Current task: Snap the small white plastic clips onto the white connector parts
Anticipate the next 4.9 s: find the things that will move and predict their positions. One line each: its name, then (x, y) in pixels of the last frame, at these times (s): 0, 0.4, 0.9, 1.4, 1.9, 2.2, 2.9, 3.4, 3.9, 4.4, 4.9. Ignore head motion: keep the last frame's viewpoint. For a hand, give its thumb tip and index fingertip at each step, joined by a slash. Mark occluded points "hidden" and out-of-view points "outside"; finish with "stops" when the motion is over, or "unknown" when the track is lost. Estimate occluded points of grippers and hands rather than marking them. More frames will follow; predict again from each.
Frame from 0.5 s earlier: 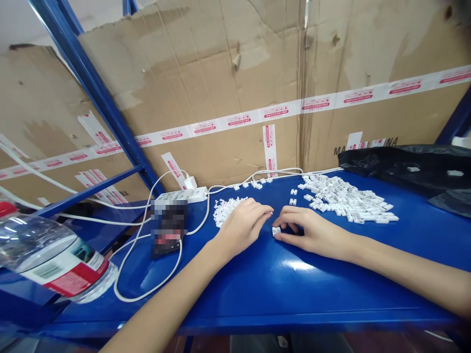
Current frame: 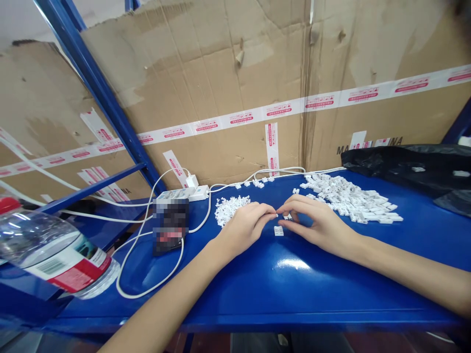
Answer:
small white plastic clip: (277, 213) (279, 218) (280, 219) (279, 226) (279, 228) (279, 229) (279, 228) (279, 229) hidden hidden hidden
left hand: (274, 216)/(277, 218) (277, 217)/(278, 219) (277, 222)/(282, 223) (277, 227)/(279, 228) (277, 228)/(278, 230) (277, 230)/(278, 231) (276, 231)/(278, 233) (281, 236)/(281, 231) (285, 245)/(280, 235) (285, 245)/(279, 233) (282, 241)/(278, 230)
right hand: (281, 222)/(278, 218) (284, 220)/(281, 222) (283, 221)/(288, 228) (281, 226)/(285, 233) (282, 228)/(284, 234) (283, 230)/(284, 236) (285, 230)/(284, 236) (285, 231)/(282, 235) (285, 232)/(284, 236) (285, 232)/(282, 233) (284, 230)/(280, 229)

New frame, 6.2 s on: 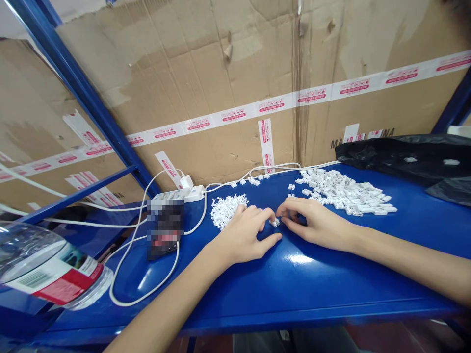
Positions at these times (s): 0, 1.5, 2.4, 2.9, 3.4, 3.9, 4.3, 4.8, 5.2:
white connector part: (275, 223) (272, 208) (241, 188) stops
white connector part: (291, 196) (281, 214) hidden hidden hidden (263, 199) stops
left hand: (281, 237)/(275, 225) (266, 213)/(265, 206) (229, 195)/(235, 193) (225, 192)/(229, 186) (235, 194)/(237, 189) (231, 192)/(234, 187) (225, 196)/(232, 187) (226, 188)/(230, 182) (232, 187)/(231, 185)
right hand: (285, 220)/(279, 222) (284, 211)/(280, 206) (285, 204)/(275, 193) (270, 191)/(269, 195) (262, 193)/(260, 198) (267, 194)/(259, 196) stops

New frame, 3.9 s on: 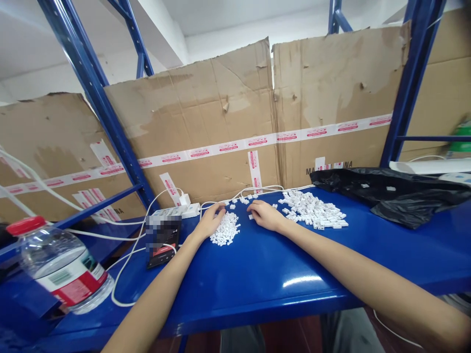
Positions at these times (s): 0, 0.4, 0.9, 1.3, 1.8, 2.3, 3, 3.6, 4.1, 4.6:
right hand: (254, 212)/(247, 214) (253, 213)/(246, 215) (253, 212)/(247, 215) (253, 213)/(247, 215) (253, 212)/(246, 215) (250, 219)/(248, 217) (251, 221)/(253, 220) (253, 215)/(255, 214) (255, 213)/(264, 218) (255, 215)/(265, 220)

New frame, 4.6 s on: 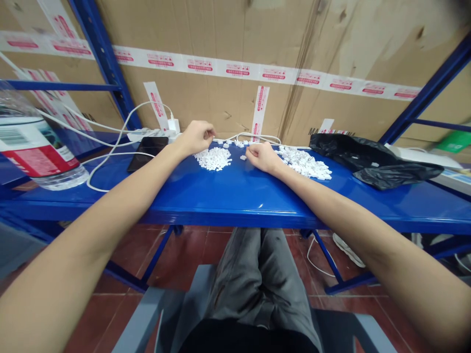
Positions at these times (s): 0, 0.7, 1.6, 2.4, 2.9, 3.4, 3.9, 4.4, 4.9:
white connector part: (243, 157) (243, 157) (242, 155) (243, 158) (239, 158) (239, 162) (243, 163) (248, 164) (256, 164)
left hand: (210, 138)/(215, 138) (212, 141)/(216, 141) (233, 147)/(234, 149) (234, 146)/(240, 149) (236, 151)/(240, 153) (240, 149)/(245, 154) (240, 155)/(245, 161) (249, 153)/(255, 152) (254, 158)/(261, 158)
right hand: (248, 151)/(258, 156) (248, 154)/(256, 159) (243, 157)/(244, 156) (244, 158)/(241, 159) (241, 159)/(239, 159) (243, 162)/(240, 161) (241, 160)/(239, 154) (252, 164)/(250, 166) (259, 164)/(256, 166)

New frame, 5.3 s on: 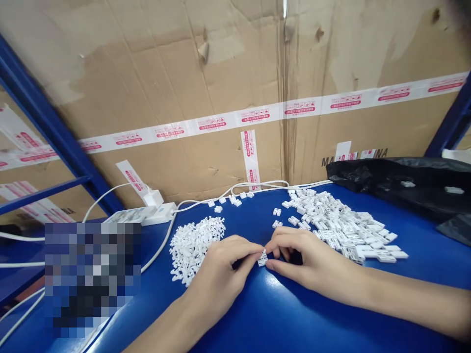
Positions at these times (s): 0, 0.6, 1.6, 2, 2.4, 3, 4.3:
white connector part: (263, 259) (262, 261) (262, 259) (262, 260) (261, 261) (261, 260) (263, 271)
small white plastic clip: hidden hidden hidden hidden hidden (228, 247) (261, 256)
left hand: (260, 254)/(278, 252) (259, 256)/(277, 262) (245, 269)/(266, 258) (244, 264)/(262, 256) (221, 240)/(226, 239) (222, 244)/(228, 252) (261, 256)/(259, 259)
right hand: (268, 262)/(266, 264) (268, 263)/(267, 266) (267, 262)/(268, 264) (266, 262)/(267, 265) (266, 263)/(265, 266) (266, 264)/(266, 267) (270, 269)/(263, 273)

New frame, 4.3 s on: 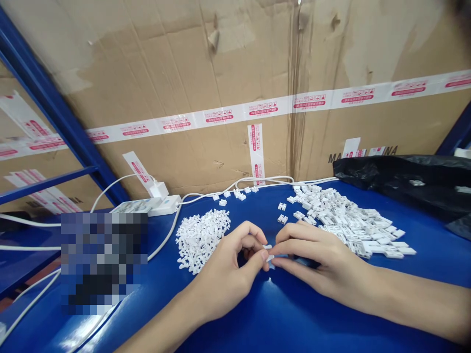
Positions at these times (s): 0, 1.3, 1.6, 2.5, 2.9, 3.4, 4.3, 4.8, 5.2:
white connector part: (270, 261) (267, 254) (268, 257) (266, 255) (266, 256) (267, 254) (269, 249) (235, 211) (234, 210)
white connector part: (283, 219) (283, 219) (283, 219) (283, 219) (283, 219) (283, 219) (283, 219) (283, 219) (271, 228)
left hand: (268, 247)/(266, 250) (264, 259)/(271, 250) (266, 261)/(273, 264) (271, 272)/(276, 259) (273, 272)/(276, 259) (273, 272)/(276, 261) (265, 253)/(267, 234) (235, 226)/(239, 218) (228, 229)/(233, 227)
right hand: (278, 259)/(270, 263) (276, 256)/(269, 266) (274, 257)/(274, 263) (276, 257)/(278, 259) (276, 257)/(279, 260) (276, 257)/(278, 259) (283, 272)/(293, 277) (280, 255)/(265, 240) (279, 254)/(265, 246)

